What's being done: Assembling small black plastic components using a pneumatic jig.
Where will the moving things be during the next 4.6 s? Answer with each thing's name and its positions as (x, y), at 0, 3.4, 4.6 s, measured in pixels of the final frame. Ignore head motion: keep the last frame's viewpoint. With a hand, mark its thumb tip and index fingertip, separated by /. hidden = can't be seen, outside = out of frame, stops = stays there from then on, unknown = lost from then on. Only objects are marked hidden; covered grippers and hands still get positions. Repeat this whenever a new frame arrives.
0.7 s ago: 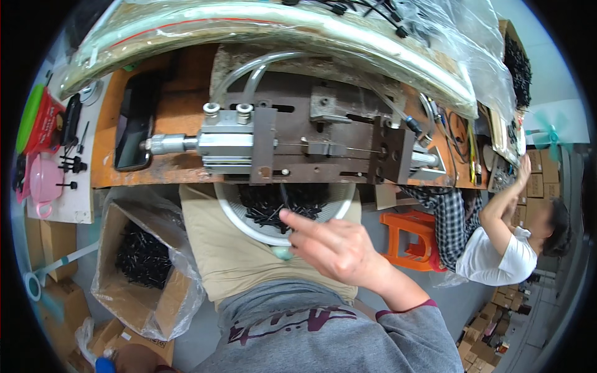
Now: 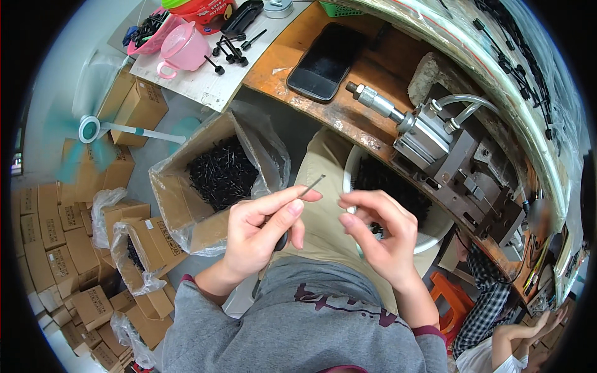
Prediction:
black plastic stem: hidden (536, 79) (511, 66)
right hand: (341, 218)/(345, 199) (566, 239)/(567, 231) (545, 189)/(556, 185)

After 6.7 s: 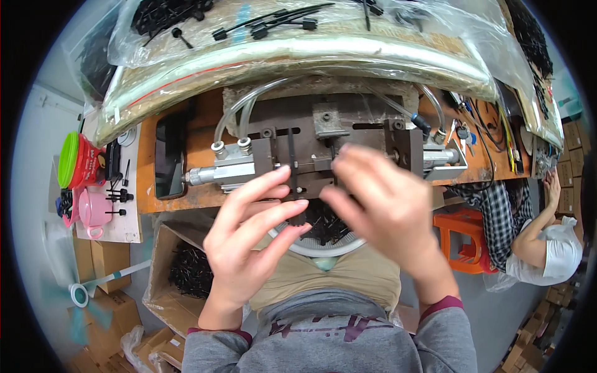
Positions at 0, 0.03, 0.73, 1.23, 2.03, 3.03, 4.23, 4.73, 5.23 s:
black plastic stem: (293, 173) (294, 172) (327, 157) (332, 152) hidden hidden hidden hidden hidden
bunch of black plastic stems: (287, 21) (287, 21) (271, 23) (360, 11) (420, 187) (400, 224) (400, 199) (352, 177) (331, 155)
black plastic stem: hidden hidden hidden hidden (328, 175) (332, 158) hidden hidden hidden
black plastic stem: hidden hidden hidden hidden hidden hidden (330, 155) (334, 184) hidden
left hand: (303, 232)/(299, 203) (304, 231)/(301, 204) (330, 212)/(332, 196) (333, 211)/(335, 195) (334, 234)/(340, 205) (341, 219)/(343, 196) (331, 214)/(335, 194) (268, 153)/(265, 128) (228, 38)/(219, 22)
right hand: (336, 190)/(339, 175) (341, 170)/(346, 155) (292, 15)/(292, 10) outside (392, 185)/(386, 177) (389, 217)/(383, 181) (368, 224)/(392, 195) (357, 218)/(358, 204) (343, 211)/(342, 198)

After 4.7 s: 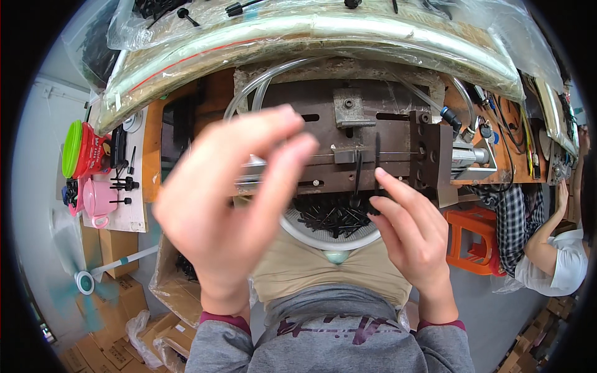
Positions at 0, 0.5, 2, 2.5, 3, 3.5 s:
bunch of black plastic stems: (377, 173) (355, 146) hidden hidden hidden hidden
black plastic stem: (247, 5) outside (357, 147) (353, 153) hidden hidden
black plastic stem: hidden outside outside (412, 250) (366, 173) (357, 149)
black plastic stem: hidden hidden hidden (374, 216) (310, 167) (331, 192)
left hand: (288, 143)/(285, 114) (242, 14)/outside (352, 208)/(356, 192) (350, 213)/(358, 160) (286, 242)/(283, 192) (334, 251)/(329, 230)
right hand: (379, 218)/(383, 203) (365, 209)/(365, 196) (392, 5)/outside (432, 295)/(418, 253) (366, 228)/(368, 209) (365, 211)/(361, 192)

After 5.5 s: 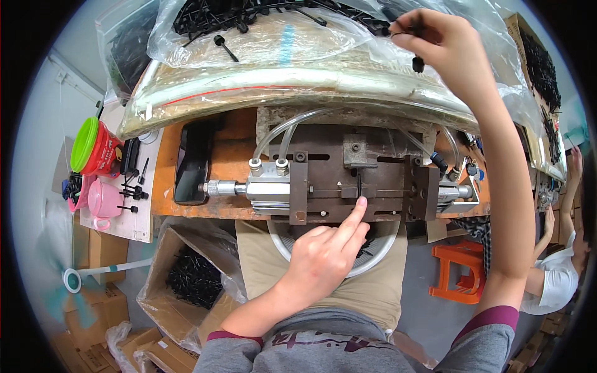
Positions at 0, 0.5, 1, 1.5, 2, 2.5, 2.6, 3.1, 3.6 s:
bunch of black plastic stems: (417, 39) (406, 214) (434, 210) (417, 235) (426, 220) (422, 228) (422, 229) (431, 204) (450, 208)
black plastic stem: hidden (364, 251) (355, 186) (355, 183) (367, 211) hidden hidden hidden hidden
black plastic stem: hidden hidden hidden hidden (393, 235) (355, 179) (356, 179) (360, 223) hidden
black plastic stem: hidden hidden hidden hidden hidden hidden hidden (373, 258) (352, 181)
left hand: (358, 242)/(360, 229) (355, 283)/(362, 244) (351, 238)/(358, 220) (351, 239)/(359, 218) (359, 260)/(363, 242) (352, 233)/(355, 219) (351, 234)/(355, 220) (367, 285)/(367, 256) (351, 233)/(354, 220)
right hand: (399, 35)/(400, 29) (396, 227)/(382, 201) (434, 218)/(431, 205) (412, 237)/(415, 231) (415, 222)/(411, 210) (439, 221)/(425, 211) (440, 219)/(425, 210) (445, 194)/(423, 182) (490, 225)/(448, 181)

